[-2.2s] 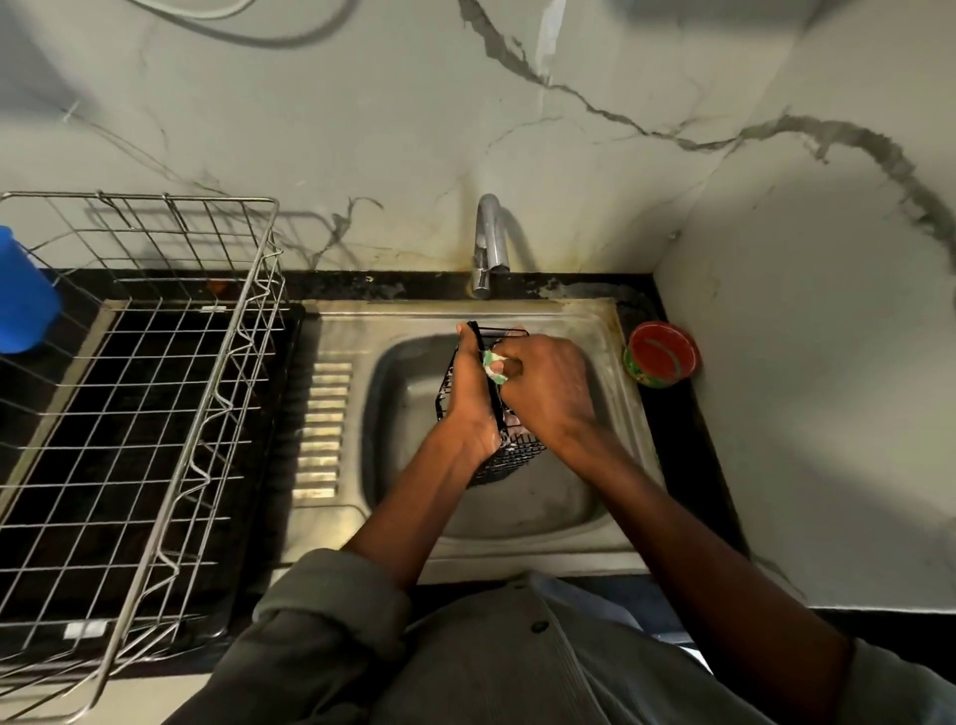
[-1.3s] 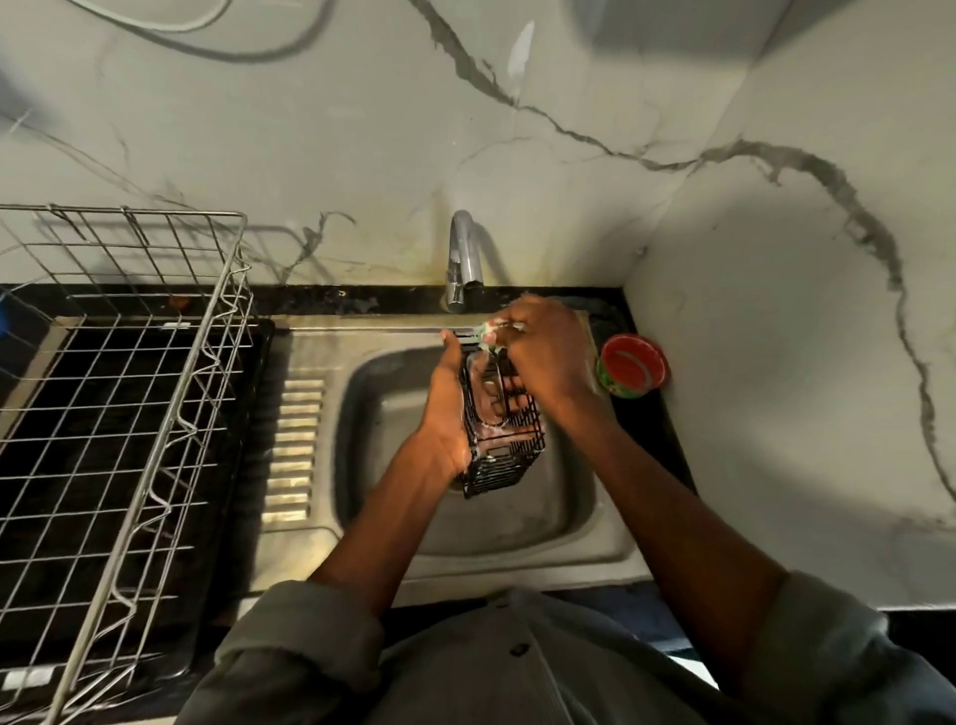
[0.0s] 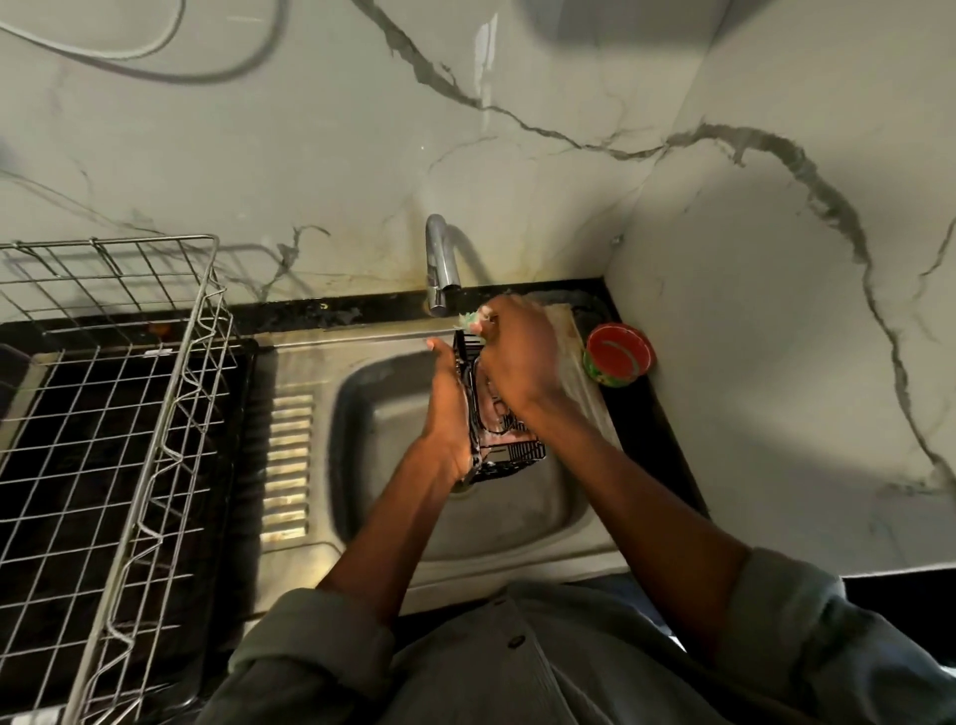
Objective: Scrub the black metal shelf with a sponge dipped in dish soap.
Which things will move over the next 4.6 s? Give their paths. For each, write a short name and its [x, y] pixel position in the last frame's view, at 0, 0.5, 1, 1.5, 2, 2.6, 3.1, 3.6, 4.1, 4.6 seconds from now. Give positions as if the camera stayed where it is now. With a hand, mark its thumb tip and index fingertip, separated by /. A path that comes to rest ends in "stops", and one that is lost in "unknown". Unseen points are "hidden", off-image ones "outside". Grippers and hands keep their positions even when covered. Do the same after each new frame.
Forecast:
black wire shelf: [493, 417] [475, 419] [481, 419] [487, 412] [489, 414] [458, 404] [466, 409] [452, 377] [451, 394] [461, 395]
green sponge: [472, 321] [449, 342] [464, 344] [485, 339] [496, 343] [514, 381] [491, 335] [473, 369] [486, 356] [477, 343]
left hand: [436, 344]/[508, 364] [442, 350]/[494, 351] [460, 356]/[503, 364] [462, 347]/[514, 361] [428, 344]/[500, 356] [363, 370]/[439, 349] [439, 364]/[484, 364] [421, 355]/[435, 333] [414, 355]/[449, 346] [480, 357]/[457, 335]
right hand: [486, 336]/[477, 324] [461, 357]/[457, 338] [468, 356]/[465, 332] [489, 358]/[488, 337] [508, 343]/[506, 329] [519, 380]/[512, 367] [497, 335]/[487, 331] [483, 379]/[453, 335] [487, 365]/[489, 349] [475, 350]/[484, 332]

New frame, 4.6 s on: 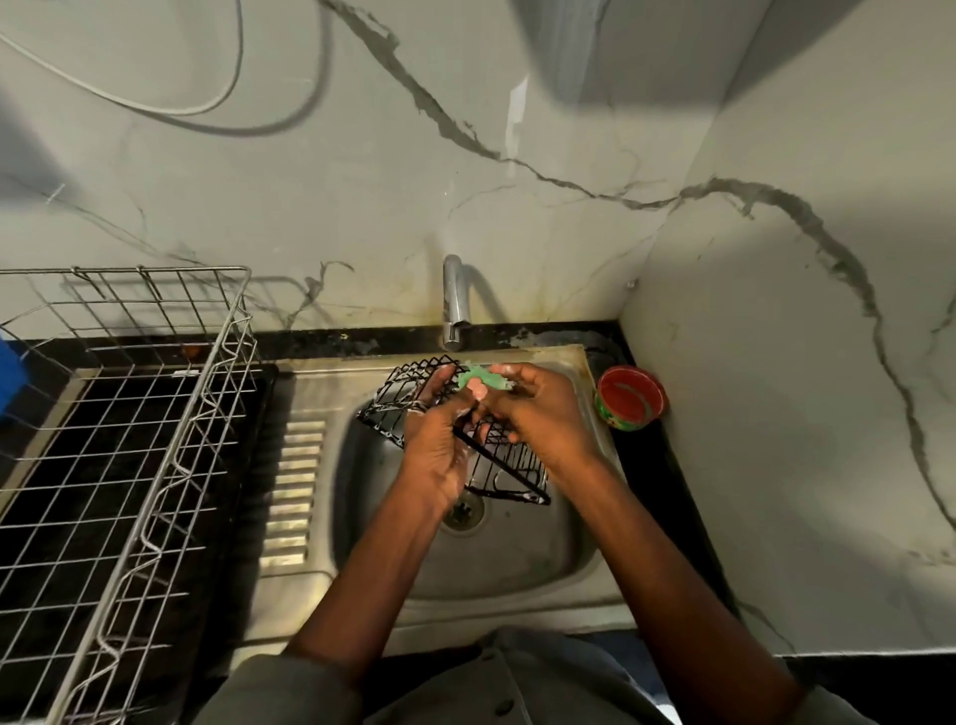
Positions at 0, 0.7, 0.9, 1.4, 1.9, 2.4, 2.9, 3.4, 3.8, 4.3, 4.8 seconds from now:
black wire shelf: [463, 429] [460, 432] [470, 438] [492, 461] [485, 463] [493, 473] [485, 452] [495, 426] [496, 422] [481, 413] [491, 413]
green sponge: [481, 378] [480, 392] [498, 404] [501, 408] [516, 411] [504, 418] [541, 422] [444, 408] [477, 418] [526, 415] [496, 399]
left hand: [483, 392]/[463, 369] [484, 401]/[464, 368] [499, 411]/[482, 372] [501, 429]/[495, 400] [504, 421]/[503, 402] [398, 395]/[460, 400] [413, 405]/[452, 398] [416, 395]/[457, 395] [413, 401]/[456, 394] [418, 387]/[447, 372] [442, 385]/[460, 371]
right hand: [478, 385]/[488, 368] [496, 391]/[495, 388] [508, 388]/[506, 391] [513, 391]/[511, 379] [521, 387]/[517, 389] [501, 418]/[499, 401] [547, 428]/[537, 409] [443, 413]/[436, 392] [491, 438]/[482, 410] [528, 433]/[523, 417] [509, 424]/[498, 405]

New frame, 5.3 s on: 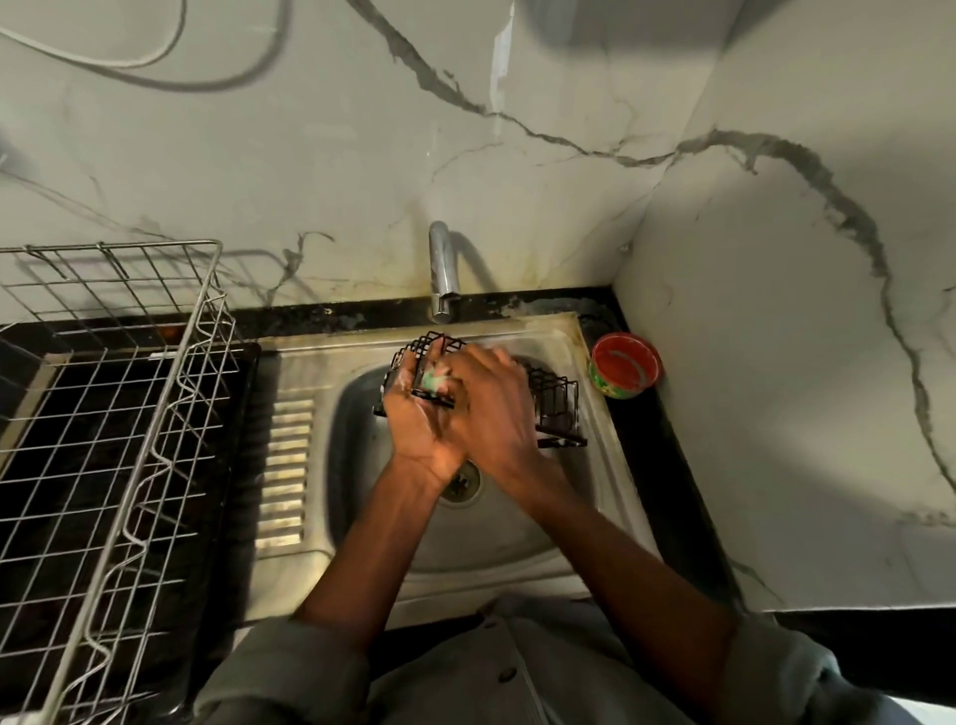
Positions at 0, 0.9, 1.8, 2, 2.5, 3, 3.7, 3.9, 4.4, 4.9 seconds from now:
green sponge: [435, 378] [507, 367] [422, 378] [513, 367] [461, 344] [583, 363] [462, 372] [459, 370] [491, 365] [520, 379]
left hand: [425, 352]/[456, 347] [413, 356]/[443, 342] [419, 368]/[449, 356] [413, 363]/[443, 350] [458, 357]/[495, 352] [387, 357]/[435, 338] [424, 370]/[472, 358] [425, 367]/[465, 358] [411, 368]/[455, 354] [401, 362]/[427, 342]
right hand: [446, 393]/[438, 374] [520, 391]/[528, 354] [440, 395]/[437, 361] [523, 387]/[532, 360] [488, 368]/[468, 323] [591, 369]/[591, 371] [462, 362]/[452, 373] [466, 374]/[456, 377] [494, 389]/[489, 353] [529, 393]/[515, 369]

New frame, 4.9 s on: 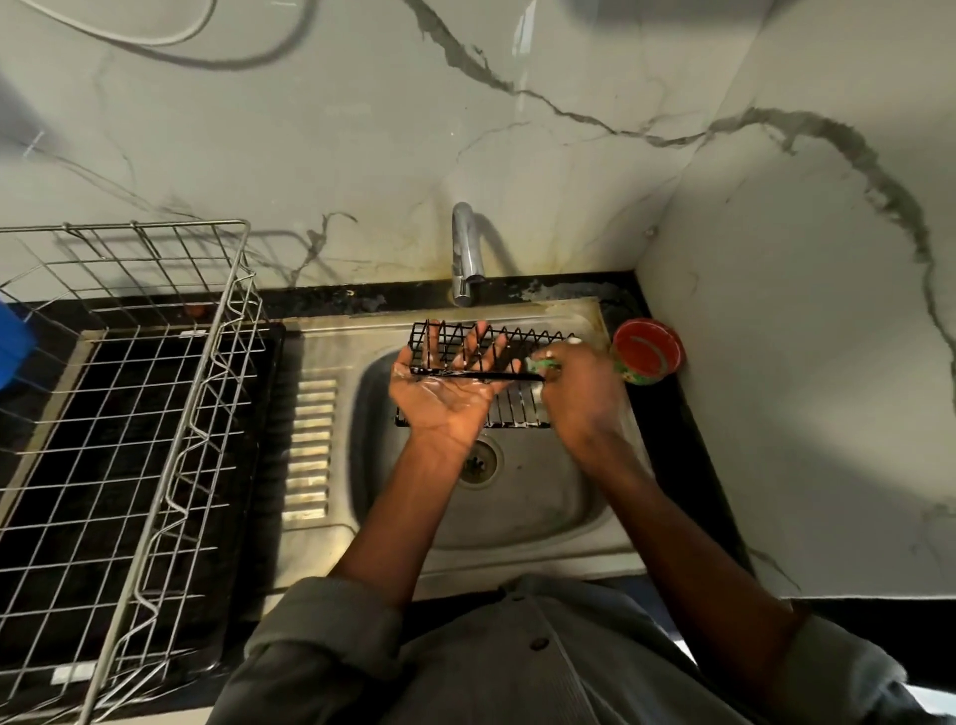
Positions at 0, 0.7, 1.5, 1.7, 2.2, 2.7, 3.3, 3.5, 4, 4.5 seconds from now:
black wire shelf: [490, 374] [518, 367] [503, 374] [501, 372] [511, 383] [531, 380] [515, 356] [516, 354] [510, 356] [504, 369]
green sponge: [542, 363] [480, 363] [524, 356] [530, 363] [533, 353] [630, 357] [645, 347] [642, 354] [625, 328] [596, 319]
red dish soap tub: [645, 351] [645, 351] [645, 351] [645, 351] [645, 351] [645, 351] [636, 329] [625, 330] [578, 331] [563, 330]
left hand: [425, 344]/[451, 325] [439, 348]/[473, 333] [434, 348]/[456, 336] [436, 346]/[456, 331] [450, 347]/[483, 337] [475, 338]/[506, 330] [548, 326]/[541, 304] [556, 331]/[548, 307] [564, 323]/[533, 301] [550, 343]/[505, 316]
right hand: [551, 378]/[537, 354] [482, 376]/[472, 356] [528, 361]/[511, 345] [532, 379]/[522, 363] [536, 374]/[531, 358] [622, 363]/[613, 351] [639, 353]/[646, 339] [646, 363]/[637, 358] [639, 346]/[609, 341] [586, 324]/[589, 306]

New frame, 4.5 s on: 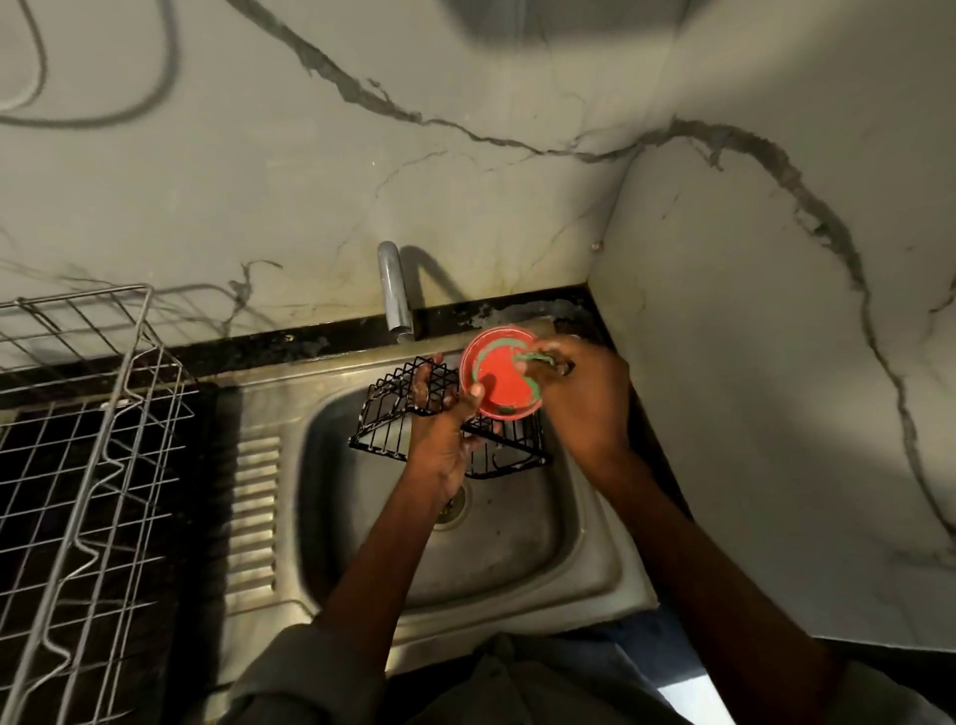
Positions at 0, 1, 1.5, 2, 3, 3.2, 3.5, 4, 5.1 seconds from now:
black wire shelf: [445, 420] [429, 436] [443, 451] [468, 449] [463, 445] [451, 443] [439, 435] [435, 435] [415, 430]
green sponge: [535, 360] [483, 361] [518, 373] [545, 362] [611, 360] [607, 361] [462, 408] [363, 451] [454, 407]
red dish soap tub: [503, 372] [487, 371] [501, 396] [524, 389] [586, 370] [590, 370] stops
left hand: [489, 390]/[444, 359] [471, 397]/[458, 384] [478, 401]/[454, 396] [509, 399]/[484, 377] [488, 387]/[475, 381] [443, 378]/[460, 390] [368, 395]/[422, 386] [351, 423]/[374, 397] [348, 409]/[383, 384]
right hand: [525, 366]/[526, 347] [473, 394]/[467, 391] [518, 379]/[520, 359] [544, 378]/[545, 344] [618, 377]/[621, 364] [615, 383]/[617, 361] [448, 419]/[450, 401] [375, 468]/[366, 461] [456, 404]/[457, 390]

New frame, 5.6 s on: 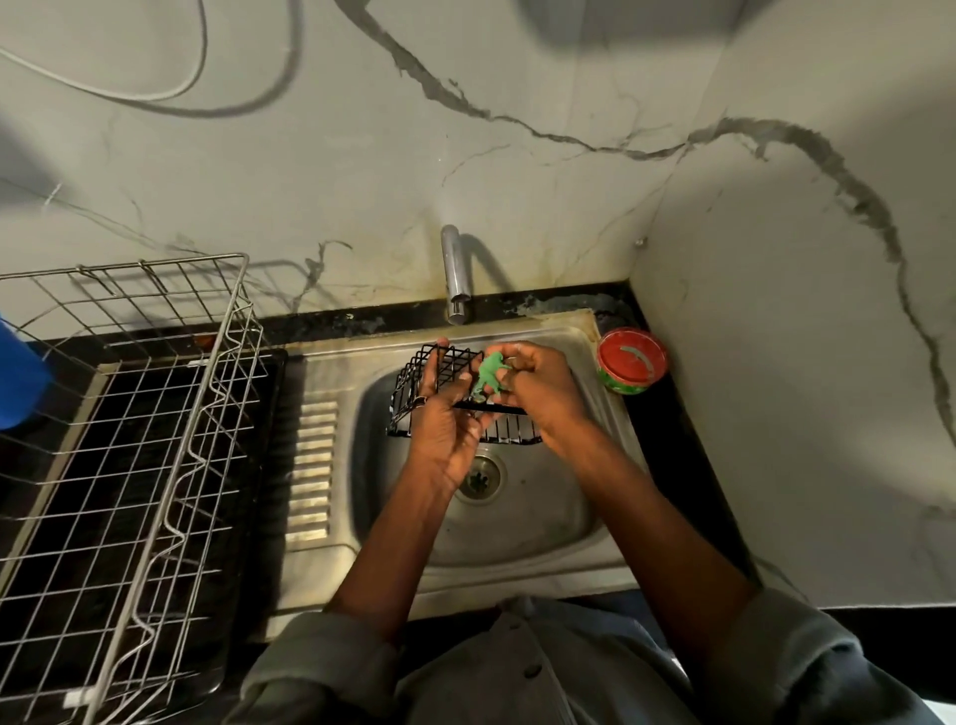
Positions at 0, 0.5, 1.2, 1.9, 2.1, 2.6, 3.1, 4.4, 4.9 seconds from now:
black wire shelf: [462, 396] [473, 394] [519, 380] [520, 384] [519, 381] [491, 376] [475, 403] [432, 395] [428, 392]
green sponge: [490, 372] [547, 386] [481, 377] [456, 362] [482, 345] [591, 365] [546, 356] [474, 335] [456, 318]
left hand: [476, 382]/[456, 345] [451, 373]/[440, 346] [437, 375]/[460, 354] [457, 367]/[480, 352] [436, 371]/[471, 353] [408, 386]/[431, 360] [409, 396]/[442, 389] [393, 369]/[424, 354] [398, 369]/[409, 351]
right hand: [504, 378]/[491, 357] [546, 391]/[553, 381] [479, 394]/[478, 369] [462, 375]/[447, 348] [502, 366]/[491, 332] [592, 369]/[587, 362] [558, 359]/[550, 362] [472, 318]/[463, 303] [452, 308]/[443, 306]

